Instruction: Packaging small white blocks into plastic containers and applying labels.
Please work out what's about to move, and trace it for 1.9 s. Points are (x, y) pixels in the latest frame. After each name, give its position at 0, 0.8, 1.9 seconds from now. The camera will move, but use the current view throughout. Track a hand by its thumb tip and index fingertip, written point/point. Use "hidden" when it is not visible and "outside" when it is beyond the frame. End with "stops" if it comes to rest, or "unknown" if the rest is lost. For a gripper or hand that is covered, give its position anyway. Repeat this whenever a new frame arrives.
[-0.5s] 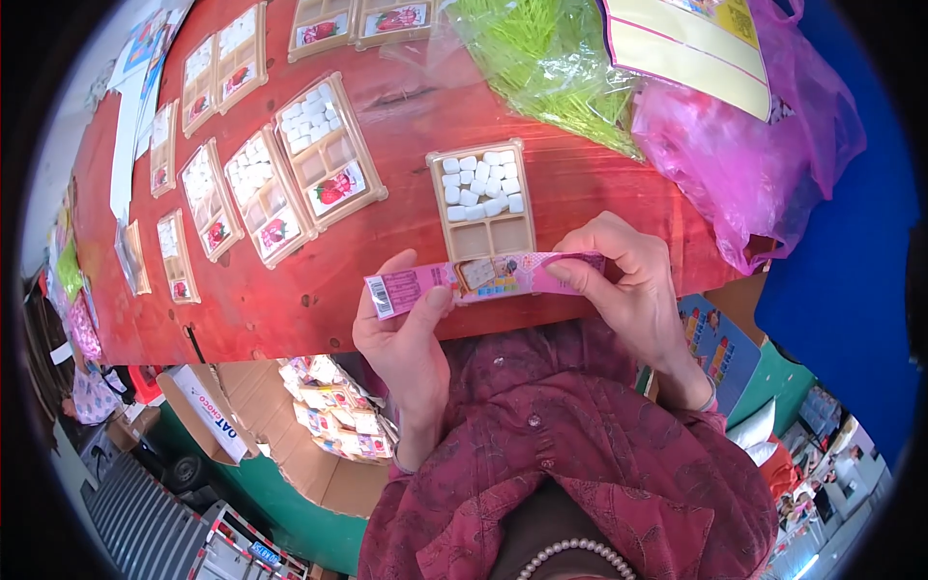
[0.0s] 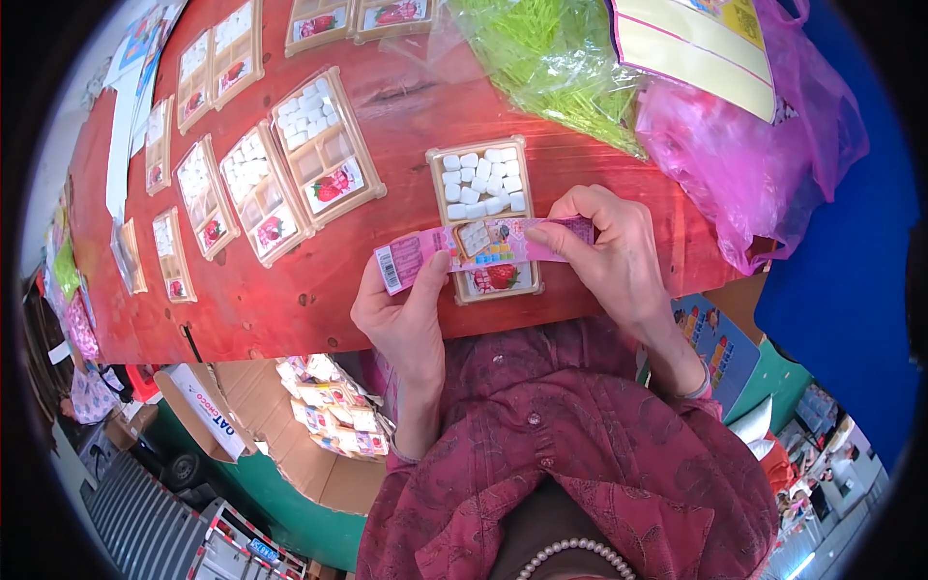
pink printed label strip: (484, 244) (475, 253) (442, 327)
beige plastic tray with white blocks and strawberry card: (484, 220) (474, 235) (431, 305)
left hand: (437, 255)/(422, 242) (439, 267)/(426, 261) (434, 353)/(425, 330)
right hand: (543, 231)/(564, 226) (522, 234)/(546, 230) (473, 293)/(493, 277)

